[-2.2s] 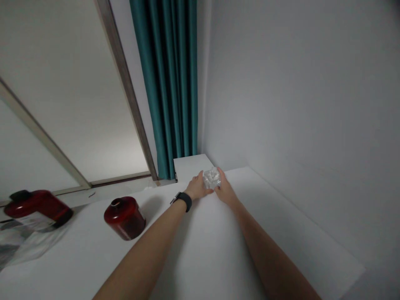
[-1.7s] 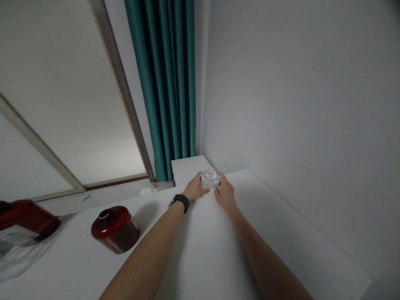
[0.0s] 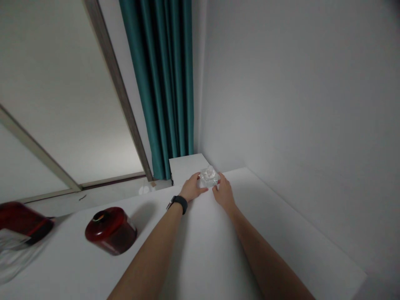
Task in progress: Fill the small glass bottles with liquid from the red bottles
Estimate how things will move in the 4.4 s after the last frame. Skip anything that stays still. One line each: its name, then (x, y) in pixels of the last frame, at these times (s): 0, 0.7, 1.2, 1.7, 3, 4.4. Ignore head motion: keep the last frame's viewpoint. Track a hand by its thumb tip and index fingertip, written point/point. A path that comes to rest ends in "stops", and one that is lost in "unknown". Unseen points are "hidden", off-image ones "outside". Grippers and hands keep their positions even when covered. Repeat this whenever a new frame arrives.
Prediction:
red bottle with white label: (111, 231) (111, 231) (111, 231) (111, 231) (96, 278) (116, 275)
left hand: (206, 189)/(202, 173) (200, 199)/(198, 190) (191, 204)/(192, 202) (147, 197)/(145, 193) outside/(79, 267) outside/(96, 271)
right hand: (216, 186)/(218, 173) (210, 187)/(221, 169) (203, 201)/(207, 183) (172, 218)/(169, 205) (117, 288)/(106, 262) (132, 246)/(130, 249)

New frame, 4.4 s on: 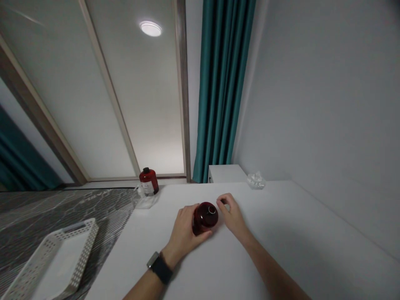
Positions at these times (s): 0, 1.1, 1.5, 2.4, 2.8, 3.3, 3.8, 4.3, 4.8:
red bottle with white label: (204, 218) (201, 221) (202, 221) (202, 221) (199, 217) (200, 220) (200, 219) (199, 215) (197, 214)
left hand: (208, 231)/(202, 207) (208, 232)/(203, 207) (209, 233)/(203, 208) (207, 232)/(204, 208) (206, 229)/(200, 206) (206, 230)/(200, 208) (206, 227)/(199, 208) (201, 226)/(196, 203) (197, 223)/(195, 201)
right hand: (218, 201)/(215, 204) (213, 218)/(207, 213) (214, 219)/(209, 213) (209, 228)/(208, 214) (207, 214)/(203, 211) (205, 222)/(203, 211) (207, 221)/(208, 206) (210, 213)/(210, 210) (211, 215)/(209, 205)

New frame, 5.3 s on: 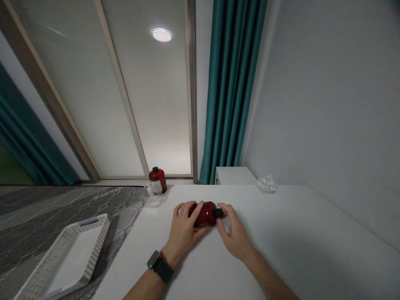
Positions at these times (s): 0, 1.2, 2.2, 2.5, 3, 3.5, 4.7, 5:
red bottle with white label: (204, 214) (206, 217) (207, 226) (210, 225) (214, 222) (208, 190) (207, 184) (207, 184)
black bottle cap: (219, 213) (221, 214) (209, 197) (210, 198) (219, 200) (210, 177) (208, 172) (208, 172)
left hand: (204, 224)/(203, 202) (206, 225)/(206, 205) (200, 216)/(207, 206) (199, 213)/(203, 209) (200, 214)/(202, 212) (198, 218)/(202, 215) (189, 210)/(192, 211) (169, 190)/(168, 182)
right hand: (221, 218)/(217, 209) (220, 214)/(218, 212) (215, 220)/(215, 202) (215, 220)/(217, 203) (215, 218)/(219, 200) (206, 189)/(213, 177) (210, 212)/(207, 205) (210, 212)/(206, 205)

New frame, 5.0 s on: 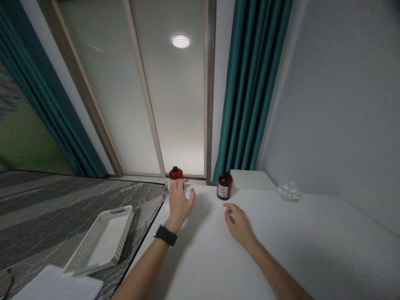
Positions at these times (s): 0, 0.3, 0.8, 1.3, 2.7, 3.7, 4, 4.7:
red bottle with white label: (176, 174) (176, 174) (181, 182) (209, 202) (228, 214) (235, 209) (234, 208) (236, 203)
small clear glass bottle: (173, 195) (173, 195) (175, 192) (199, 221) (210, 222) (210, 219) (210, 218) (214, 221)
white pump dispenser top: hidden hidden hidden (197, 212) (209, 213) (213, 213) (214, 217) (221, 226)
left hand: (190, 188)/(189, 181) (179, 173)/(175, 165) (184, 174)/(183, 172) (213, 197)/(216, 189) (212, 227)/(211, 214) (213, 227)/(207, 208) (215, 225)/(209, 206) (218, 229)/(216, 212)
right hand: (228, 213)/(223, 207) (227, 213)/(223, 207) (227, 212)/(222, 207) (228, 213)/(226, 203) (226, 218)/(234, 197) (235, 211)/(241, 193) (230, 222)/(233, 205) (218, 226)/(219, 224)

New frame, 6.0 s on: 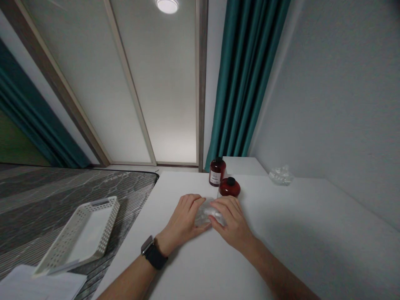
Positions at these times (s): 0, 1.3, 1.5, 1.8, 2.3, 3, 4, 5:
white pump dispenser top: (214, 213) (222, 209) (223, 216) (224, 212) (223, 210) (234, 207) (242, 211) (261, 203)
left hand: (209, 219)/(208, 201) (211, 220)/(204, 201) (216, 226)/(209, 204) (212, 222)/(207, 202) (211, 222)/(207, 202) (215, 225)/(209, 203) (217, 230)/(211, 207) (215, 228)/(210, 205)
right hand: (211, 215)/(208, 206) (218, 216)/(223, 195) (211, 220)/(219, 197) (214, 213)/(221, 194) (214, 216)/(221, 193) (221, 210)/(229, 191) (222, 213)/(229, 197) (240, 200)/(247, 184)

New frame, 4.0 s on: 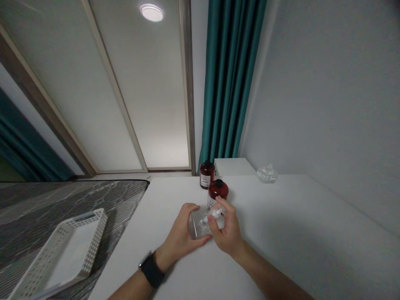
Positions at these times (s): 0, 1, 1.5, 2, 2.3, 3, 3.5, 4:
small clear glass bottle: (200, 223) (200, 221) (199, 223) (204, 222) (205, 222) (199, 218) (193, 210) (193, 205)
white pump dispenser top: (217, 212) (227, 204) (256, 195) (249, 192) (247, 195) (246, 200) stops
left hand: (207, 233)/(201, 210) (205, 231)/(200, 209) (203, 229)/(199, 208) (203, 228)/(199, 207) (204, 228)/(200, 208) (201, 223)/(196, 204) (194, 213)/(189, 200) (192, 210)/(185, 193)
right hand: (211, 216)/(216, 199) (227, 201)/(232, 185) (248, 191)/(261, 176) (241, 193)/(241, 183) (242, 197)/(240, 188) (244, 193)/(241, 181) (229, 200)/(228, 188) (219, 196)/(222, 183)

